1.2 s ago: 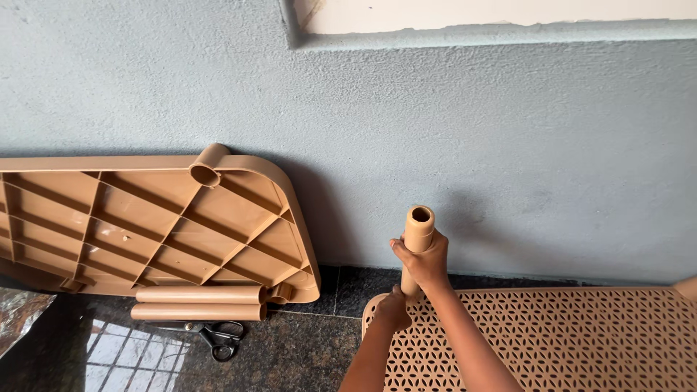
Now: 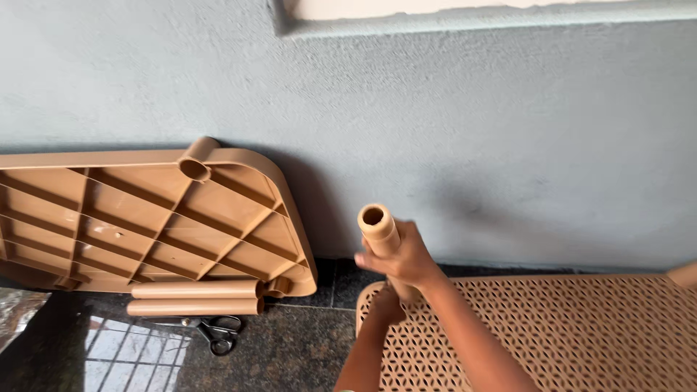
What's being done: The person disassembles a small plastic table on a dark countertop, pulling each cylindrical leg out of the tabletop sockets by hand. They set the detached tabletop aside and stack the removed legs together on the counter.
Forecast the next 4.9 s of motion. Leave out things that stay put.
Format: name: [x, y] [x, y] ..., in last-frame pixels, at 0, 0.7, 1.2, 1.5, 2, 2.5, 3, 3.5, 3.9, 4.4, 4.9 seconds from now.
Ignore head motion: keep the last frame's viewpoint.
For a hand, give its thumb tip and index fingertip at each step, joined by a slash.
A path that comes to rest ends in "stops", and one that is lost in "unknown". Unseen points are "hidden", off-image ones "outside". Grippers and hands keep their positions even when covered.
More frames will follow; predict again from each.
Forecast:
tan cylindrical plastic table leg: [390, 254] [405, 225] [381, 235] [341, 246] [291, 253] [233, 265] [194, 272] [203, 273] [209, 276] [210, 274] [204, 279]
left hand: [393, 315]/[386, 276] [406, 264]/[393, 240] [369, 269]/[356, 241] [336, 265]/[329, 233] [287, 264]/[291, 236] [226, 273]/[237, 244] [184, 284]/[195, 253] [190, 282]/[196, 257] [195, 287]/[192, 262] stops
right hand: [359, 256]/[372, 248] [377, 216]/[395, 213] [371, 220]/[411, 191] [368, 221]/[456, 194] [320, 269]/[308, 240] [265, 277]/[253, 252] [224, 283]/[211, 261] [226, 280]/[215, 260] [232, 275]/[222, 263] [238, 279]/[226, 265] [231, 296]/[215, 266]

